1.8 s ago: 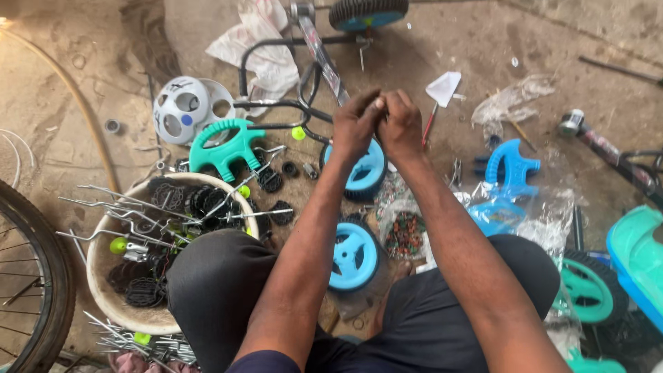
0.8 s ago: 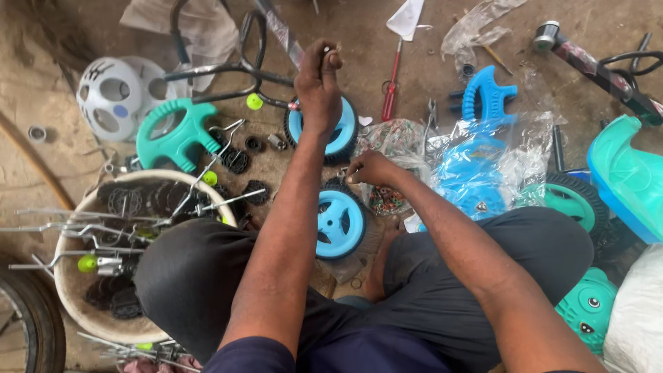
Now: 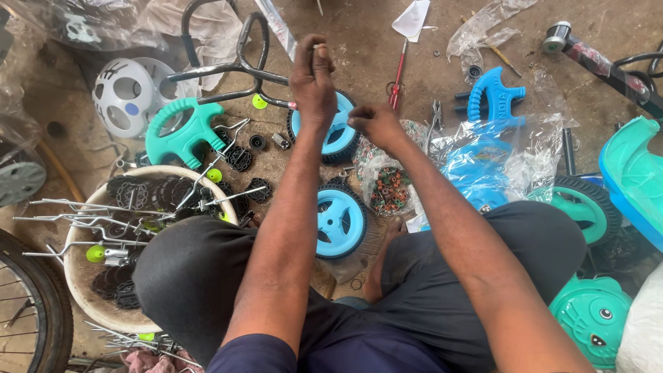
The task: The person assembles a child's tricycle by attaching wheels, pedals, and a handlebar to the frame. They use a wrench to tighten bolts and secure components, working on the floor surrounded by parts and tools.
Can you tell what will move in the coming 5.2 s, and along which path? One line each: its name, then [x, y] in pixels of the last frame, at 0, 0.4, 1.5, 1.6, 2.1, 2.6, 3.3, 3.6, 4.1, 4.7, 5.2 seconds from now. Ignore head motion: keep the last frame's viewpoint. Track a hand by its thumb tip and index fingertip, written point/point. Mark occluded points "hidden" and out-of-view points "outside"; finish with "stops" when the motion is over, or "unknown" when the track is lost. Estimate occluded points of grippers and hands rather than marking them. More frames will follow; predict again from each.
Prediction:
metal tricycle frame: [284, 35] [269, 11] [252, 29] [250, 23] [288, 8] [288, 14] [280, 10] [273, 10] [257, 14] outside outside
blue wheel with black tire: [333, 221] [333, 221] [333, 221] [333, 221] [333, 221] [333, 221] [331, 220] [334, 224] outside [308, 13] [319, 24]
blue wheel with black tire: [323, 124] [323, 124] [322, 101] [319, 96] [312, 100] [321, 113] stops
left hand: [323, 49]/[327, 42] [306, 37]/[310, 34] [282, 4]/[291, 8] [282, 8]/[287, 5] [331, 32]/[330, 23] [321, 43]/[318, 38] [326, 38]/[319, 30] [326, 34]/[321, 20] [327, 52]/[333, 52] [339, 86]/[332, 83] [296, 1]/outside
right hand: [350, 122]/[350, 117] [360, 130]/[355, 137] [366, 103]/[336, 97] [365, 101]/[336, 95] [354, 100]/[350, 113] [349, 138]/[348, 133] [339, 206]/[353, 192] [348, 212]/[360, 192] outside/[387, 4] [353, 16]/outside [351, 22]/outside

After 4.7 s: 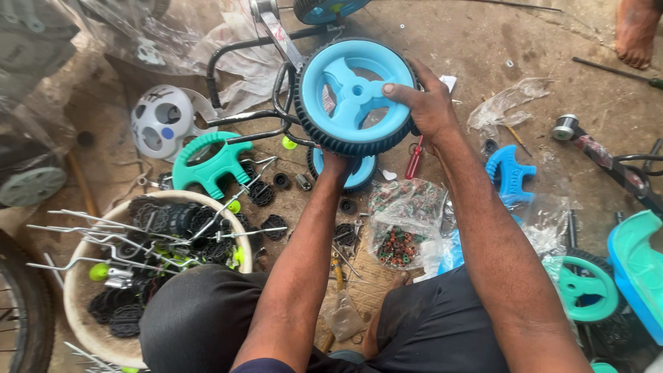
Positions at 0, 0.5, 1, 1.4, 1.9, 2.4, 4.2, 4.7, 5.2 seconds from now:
metal tricycle frame: [289, 52] [293, 51] [298, 50] [299, 44] [294, 56] [294, 57] [284, 124] hidden hidden
blue wheel with black tire: [357, 93] [361, 99] [362, 108] [356, 103] [356, 114] [352, 115] [368, 135] hidden hidden
left hand: [361, 139]/[355, 135] [338, 68]/[322, 56] [341, 76]/[326, 59] [337, 79]/[323, 66] [341, 84]/[326, 66] [342, 81]/[327, 64] [359, 120]/[354, 118] unknown
right hand: [387, 90]/[398, 59] [385, 94]/[390, 69] [375, 94]/[365, 82] [378, 87]/[370, 81] [368, 99]/[358, 92] [343, 115]/[355, 104] [384, 113]/[378, 110] [379, 260]/[374, 253] [375, 270]/[374, 270]

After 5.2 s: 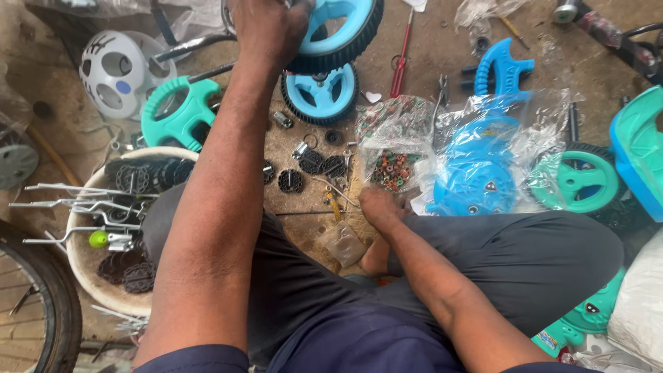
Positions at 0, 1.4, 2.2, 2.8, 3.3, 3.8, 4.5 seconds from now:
right hand: [370, 200]/[369, 199] outside outside outside outside outside outside

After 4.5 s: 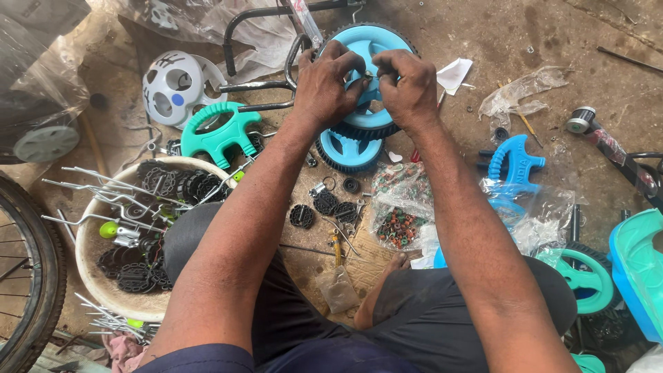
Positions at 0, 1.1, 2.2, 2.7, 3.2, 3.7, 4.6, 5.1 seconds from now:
metal tricycle frame: [310, 27] [278, 75] [303, 24] [299, 26] [300, 21] [299, 21] [299, 22] [300, 27]
blue wheel with black tire: [367, 79] [354, 64] [371, 69] [371, 72] [371, 66] [371, 67] [370, 67] [375, 72]
metal pliers: [464, 160] [464, 160] [504, 60] [406, 31] [389, 32] [388, 30] [385, 33] [436, 66]
small metal nut: [368, 77] [360, 66] stops
left hand: [362, 82]/[359, 72] [374, 73]/[346, 55] [376, 66]/[356, 63] [380, 70]/[357, 52] [380, 66]/[363, 59] [380, 68]/[363, 58] [380, 67]/[364, 60] [383, 66]/[369, 54]
right hand: [388, 69]/[377, 60] [488, 102]/[489, 95] [489, 96]/[482, 65] [445, 27]/[422, 19] [412, 4]/[426, 7] [413, 8]/[426, 5] [414, 17]/[435, 10] [456, 82]/[461, 96]

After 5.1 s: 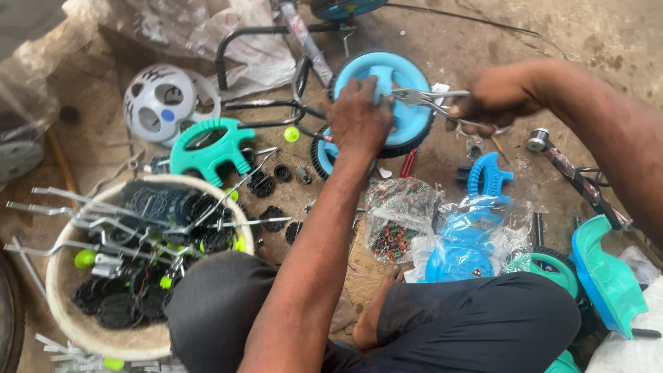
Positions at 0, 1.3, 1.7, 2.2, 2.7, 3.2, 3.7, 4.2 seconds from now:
metal pliers: [431, 100] [410, 80] [413, 88] [445, 97] [422, 93] [419, 90] [413, 87] [419, 94]
left hand: [390, 97]/[377, 85] [396, 109]/[381, 89] [407, 119]/[392, 90] [401, 117]/[382, 92] [401, 115]/[384, 90] [400, 112]/[383, 91] stops
right hand: [452, 116]/[453, 127] [441, 92]/[456, 75] [428, 55]/[446, 48] [479, 109]/[473, 111] [468, 92]/[463, 95] [454, 74]/[471, 96] [452, 84]/[464, 77] [458, 91]/[437, 74]

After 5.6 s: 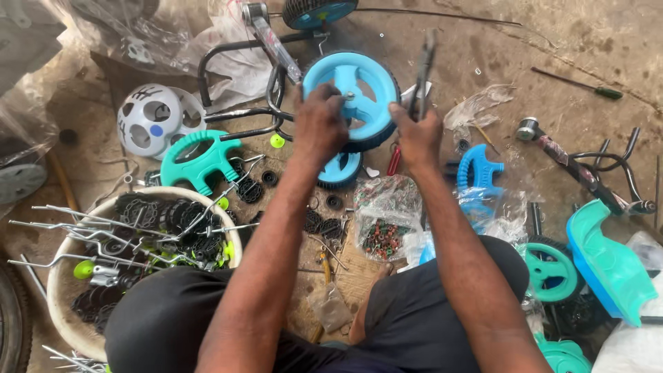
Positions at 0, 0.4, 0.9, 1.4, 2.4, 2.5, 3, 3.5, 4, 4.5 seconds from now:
metal tricycle frame: [284, 58] [282, 61] [277, 69] [276, 74] [281, 69] [281, 71] [278, 65] stops
metal pliers: [424, 78] [407, 93] [379, 94] [380, 90] [455, 16] [434, 41] [386, 71] [380, 85] [423, 74] [370, 80]
left hand: [344, 110]/[346, 102] [345, 112]/[330, 94] [354, 112]/[350, 89] [358, 112]/[353, 92] [363, 107]/[353, 84] [361, 103]/[350, 80] [357, 100]/[351, 88] [360, 101]/[354, 92] [362, 100]/[353, 83] [360, 101]/[354, 83]
right hand: [395, 105]/[404, 114] [416, 111]/[409, 129] [418, 100]/[389, 83] [409, 75]/[388, 67] [467, 32]/[472, 22] [470, 51]/[468, 42] [418, 65]/[410, 69] [404, 79]/[414, 84] [450, 88]/[437, 80] [393, 65]/[396, 69]

